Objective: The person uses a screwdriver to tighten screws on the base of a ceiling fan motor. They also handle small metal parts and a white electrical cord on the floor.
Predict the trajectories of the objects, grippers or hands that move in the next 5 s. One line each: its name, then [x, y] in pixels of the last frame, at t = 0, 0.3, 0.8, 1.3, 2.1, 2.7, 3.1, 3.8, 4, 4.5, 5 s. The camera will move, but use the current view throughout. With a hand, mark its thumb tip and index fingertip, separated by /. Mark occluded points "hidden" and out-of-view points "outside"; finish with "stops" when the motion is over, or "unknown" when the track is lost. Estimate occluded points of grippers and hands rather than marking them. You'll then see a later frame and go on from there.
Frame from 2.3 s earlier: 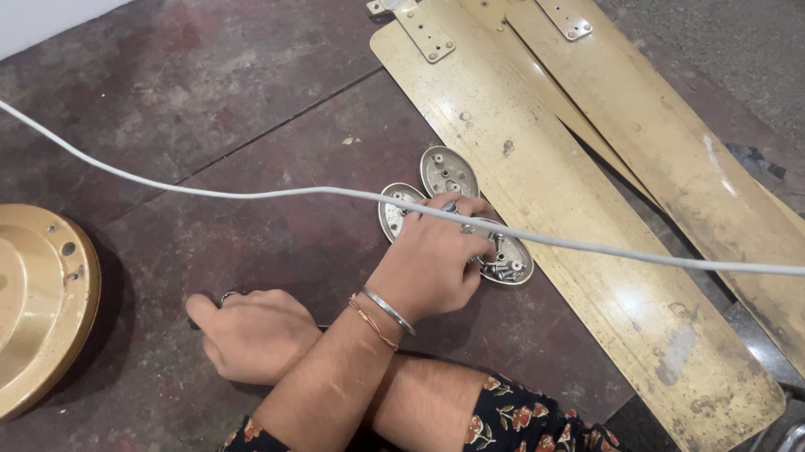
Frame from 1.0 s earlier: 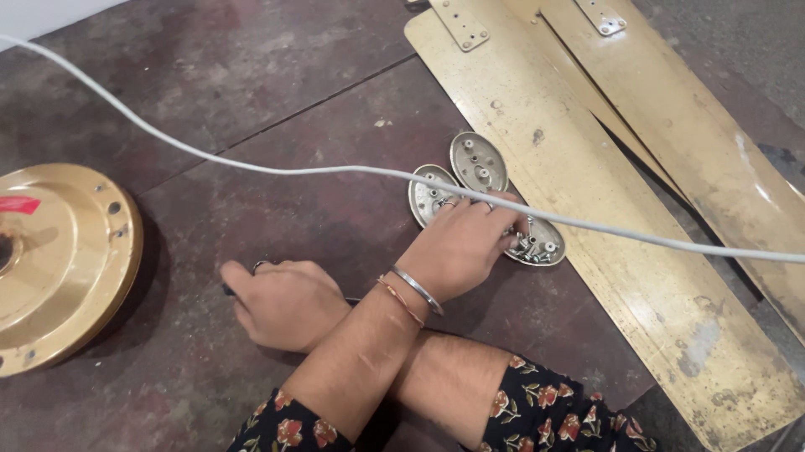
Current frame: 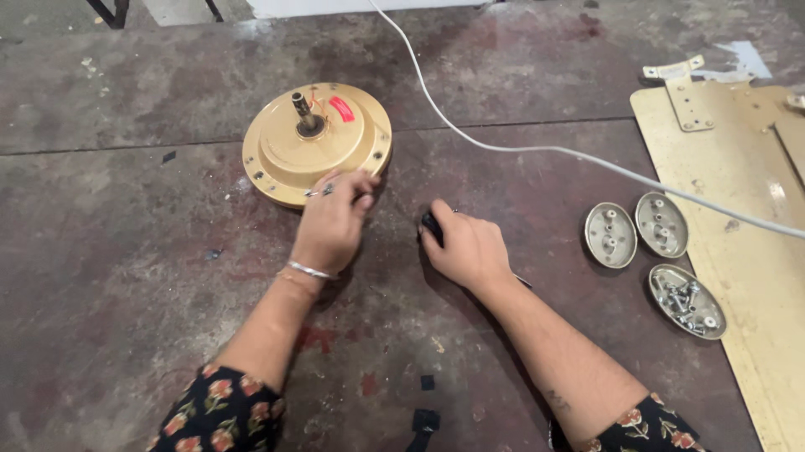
black-handled screwdriver: [435, 230] [434, 227] [433, 226] [432, 224] [431, 224] [430, 223] [433, 224] [308, 121] [295, 129] [290, 131] [298, 129]
left hand: [366, 196]/[368, 186] [299, 178]/[298, 177] [327, 188]/[319, 185] [332, 194]/[323, 197] [334, 199]/[331, 192] [329, 197]/[317, 186] [332, 200]/[314, 174] [351, 202]/[288, 151] stops
right hand: [423, 229]/[437, 217] [422, 229]/[437, 215] [421, 226]/[434, 207] [418, 225]/[433, 212] [417, 226]/[431, 211] [415, 226]/[431, 212] [420, 228]/[433, 213] [311, 116]/[309, 79] [304, 124]/[289, 82] [299, 124]/[280, 83] [309, 121]/[290, 79]

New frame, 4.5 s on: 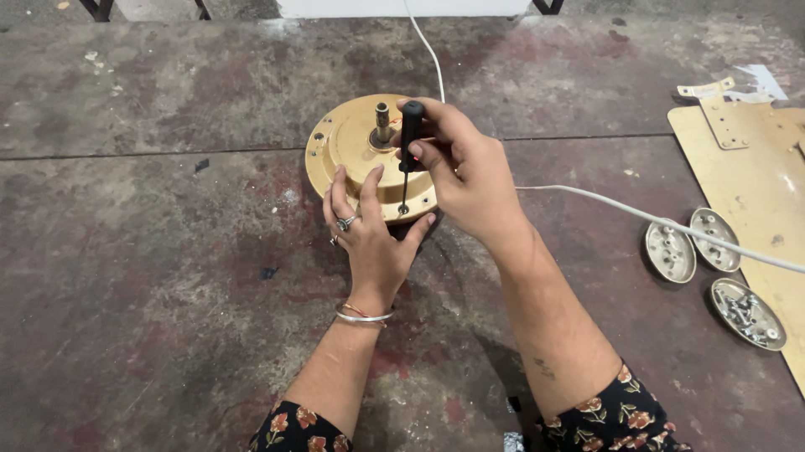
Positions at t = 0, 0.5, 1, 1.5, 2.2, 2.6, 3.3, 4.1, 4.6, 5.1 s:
black-handled screwdriver: [409, 153] [416, 150] [416, 149] [418, 150] [419, 148] [429, 156] [435, 166] [427, 158] [424, 160] [424, 166]
left hand: [433, 221]/[376, 171] [432, 221]/[377, 171] [433, 220]/[378, 171] [433, 222]/[377, 172] [435, 217]/[380, 169] [437, 218]/[380, 168] [431, 218]/[379, 170] [403, 202]/[385, 185] [391, 212]/[388, 187] [397, 213]/[389, 188]
right hand: [417, 145]/[406, 103] [427, 142]/[416, 98] [424, 143]/[414, 100] [428, 140]/[422, 98] [425, 127]/[416, 81] [423, 122]/[418, 90] [429, 123]/[433, 101] [426, 123]/[421, 85] [428, 130]/[423, 94] [409, 149]/[408, 114]

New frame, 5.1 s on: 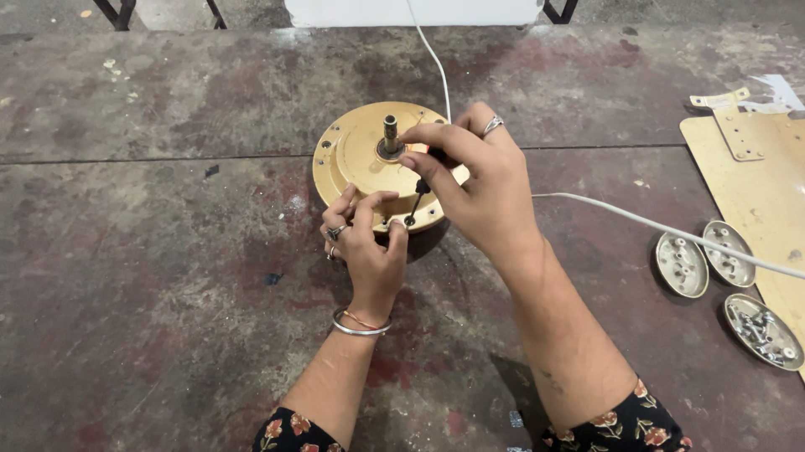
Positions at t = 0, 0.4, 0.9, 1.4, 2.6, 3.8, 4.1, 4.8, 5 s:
left hand: [399, 224]/[392, 199] [397, 226]/[390, 200] [397, 226]/[392, 202] [397, 225]/[391, 201] [397, 225]/[390, 199] [376, 229]/[392, 203] [376, 229]/[392, 201] [378, 228]/[391, 201] [375, 215]/[375, 179]
right hand: [410, 162]/[409, 127] [417, 156]/[417, 120] [421, 149]/[418, 118] [433, 148]/[421, 103] [423, 149]/[424, 107] [436, 142]/[423, 115] [438, 142]/[420, 114] [432, 134]/[432, 107] [428, 143]/[425, 115]

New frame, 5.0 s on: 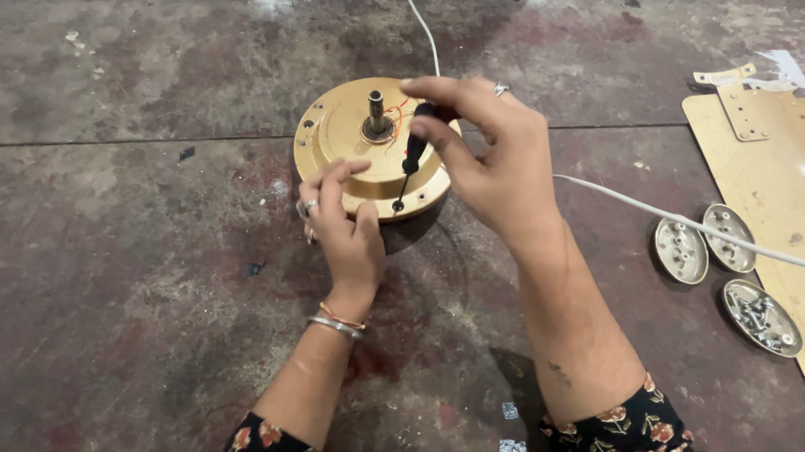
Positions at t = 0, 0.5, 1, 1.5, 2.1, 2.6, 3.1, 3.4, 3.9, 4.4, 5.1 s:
black-handled screwdriver: [414, 152] [402, 132] [415, 131] [420, 137] [414, 148] [419, 139] [427, 140] [415, 148] [411, 142] stops
left hand: [364, 200]/[363, 163] [407, 144]/[383, 91] [409, 153]/[404, 108] [435, 164]/[415, 109] [426, 172]/[418, 123] [409, 160]/[379, 76] [407, 158]/[400, 123] [404, 141]/[407, 128] [400, 145]/[391, 119] [414, 156]/[408, 137] [408, 146]/[398, 106]
right hand: [418, 123]/[414, 91] [414, 127]/[402, 94] [406, 135]/[431, 104] [429, 118]/[419, 74] [403, 146]/[408, 105] [421, 152]/[394, 109] [401, 148]/[420, 117] [421, 136]/[406, 101] [416, 126]/[410, 90] [409, 141]/[405, 95] [402, 134]/[403, 93]

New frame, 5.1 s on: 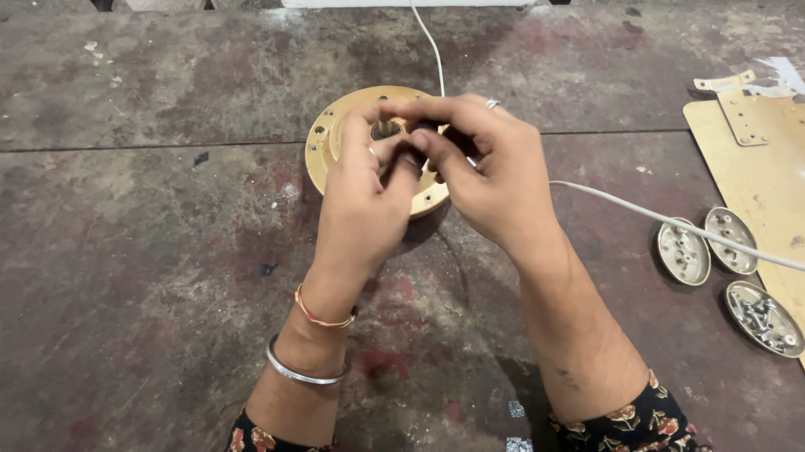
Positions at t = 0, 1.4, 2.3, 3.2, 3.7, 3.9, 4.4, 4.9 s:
left hand: [413, 152]/[402, 114] [412, 147]/[405, 140] [429, 167]/[417, 133] [417, 158]/[401, 138] [415, 159]/[386, 120] [411, 154]/[384, 125] [417, 151]/[401, 135] [412, 157]/[397, 119]
right hand: [407, 141]/[408, 102] [434, 144]/[407, 79] [407, 139]/[412, 96] [406, 142]/[393, 88] [417, 134]/[392, 88] [419, 139]/[405, 94] [412, 141]/[397, 93] [427, 136]/[396, 95]

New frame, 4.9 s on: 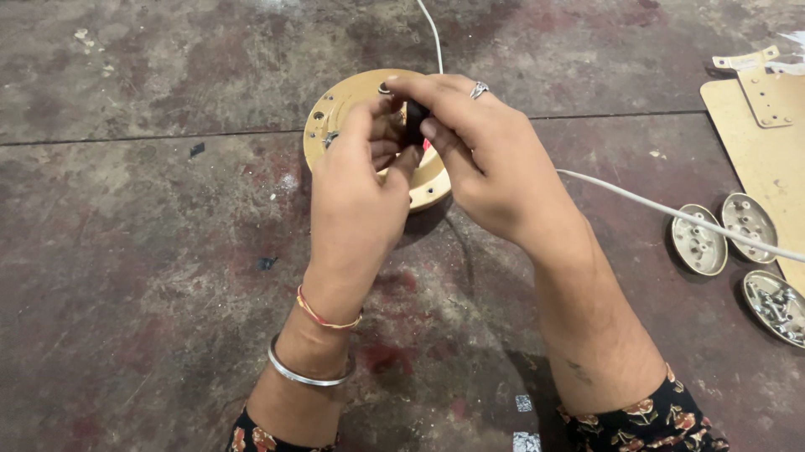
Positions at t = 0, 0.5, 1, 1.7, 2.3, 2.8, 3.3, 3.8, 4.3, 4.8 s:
black-handled screwdriver: [414, 131] [422, 138] [416, 135] [420, 144] [404, 131] [427, 139] [402, 147] [438, 142] [445, 146] [431, 158]
left hand: [414, 145]/[398, 104] [415, 156]/[391, 95] [412, 163]/[371, 95] [418, 164]/[387, 85] [413, 142]/[355, 91] [416, 167]/[400, 105] [425, 224]/[387, 148] [421, 220]/[379, 150] [422, 226]/[382, 154] [424, 229]/[384, 154]
right hand: [430, 123]/[396, 78] [399, 150]/[416, 106] [398, 141]/[401, 102] [397, 147]/[422, 105] [420, 139]/[406, 89] [434, 120]/[423, 85] [411, 152]/[380, 90] [448, 142]/[465, 74] [451, 149]/[468, 73] [437, 160]/[441, 88]

